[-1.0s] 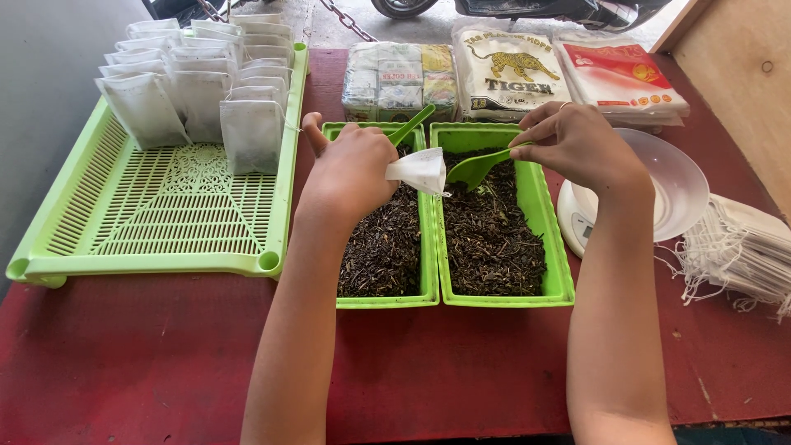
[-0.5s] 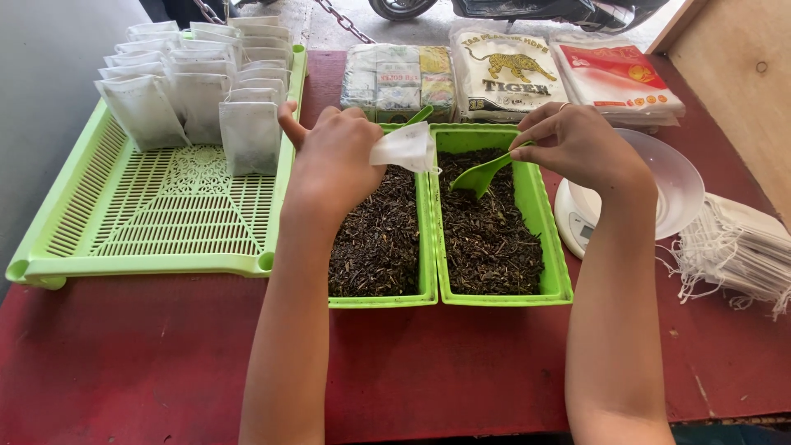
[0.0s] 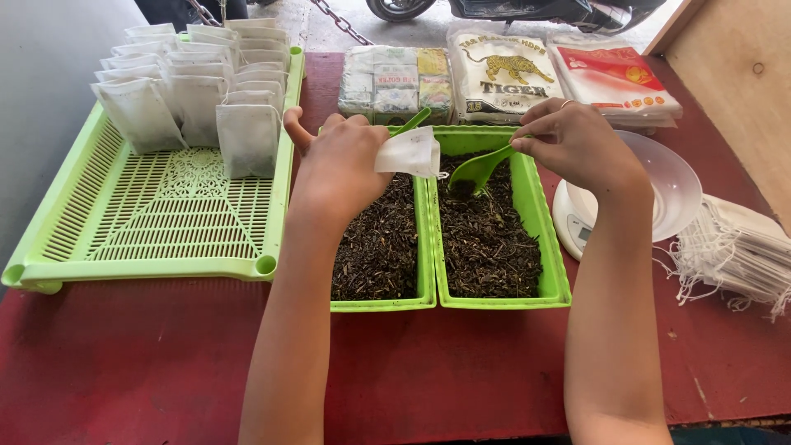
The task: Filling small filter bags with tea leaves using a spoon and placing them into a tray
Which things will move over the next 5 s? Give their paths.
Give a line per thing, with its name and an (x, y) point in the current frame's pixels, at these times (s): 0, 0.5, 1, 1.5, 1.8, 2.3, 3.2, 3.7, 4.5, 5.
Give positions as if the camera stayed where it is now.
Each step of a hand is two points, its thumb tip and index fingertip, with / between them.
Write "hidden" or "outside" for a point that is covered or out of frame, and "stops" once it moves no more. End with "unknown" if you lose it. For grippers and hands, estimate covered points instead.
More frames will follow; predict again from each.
white filter bag: (409, 153) (411, 163) (410, 165) (415, 172) (428, 176) (440, 169) (435, 151) (419, 138) (443, 130) (451, 135)
green plastic spoon: (484, 167) (491, 179) (507, 157) (520, 140) (516, 137) (508, 131) (497, 95) (512, 165) (492, 192) (492, 192)
left hand: (377, 170)/(384, 156) (375, 179)/(383, 176) (380, 180)/(376, 183) (418, 194)/(380, 191) (434, 201)/(392, 194) (450, 199)/(416, 193) (442, 178)/(412, 182) (423, 164)/(389, 172) (455, 157)/(422, 165) (472, 183)/(441, 146)
right hand: (519, 148)/(511, 141) (516, 148)/(511, 154) (548, 115)/(548, 120) (585, 83)/(573, 88) (581, 84)/(570, 90) (569, 81)/(561, 82) (571, 65)/(566, 66) (543, 127)/(548, 133) (486, 159)/(477, 132) (494, 124)/(494, 115)

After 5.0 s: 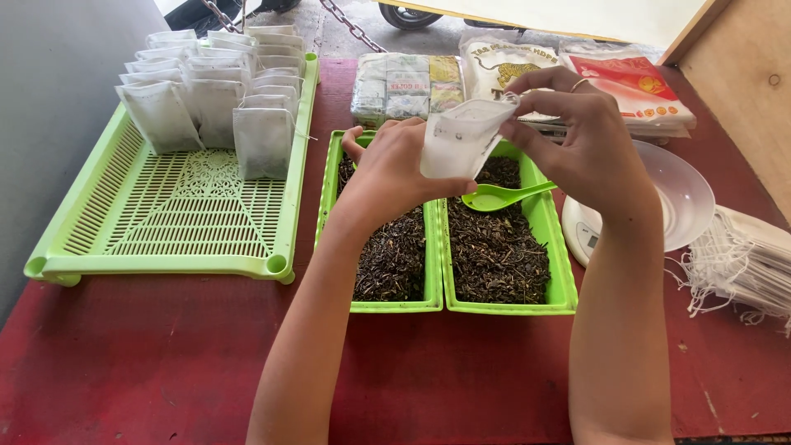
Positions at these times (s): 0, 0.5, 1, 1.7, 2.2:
white filter bag: (461, 140) (467, 125) (470, 120) (481, 117) (489, 117)
left hand: (480, 187)/(450, 150) (469, 158)/(451, 156) (465, 168)/(440, 181) (458, 165)/(447, 180) (458, 170)/(458, 176)
right hand: (504, 129)/(504, 120) (486, 146)/(475, 121) (490, 138)/(473, 121) (485, 172)/(488, 162) (488, 171)/(487, 161)

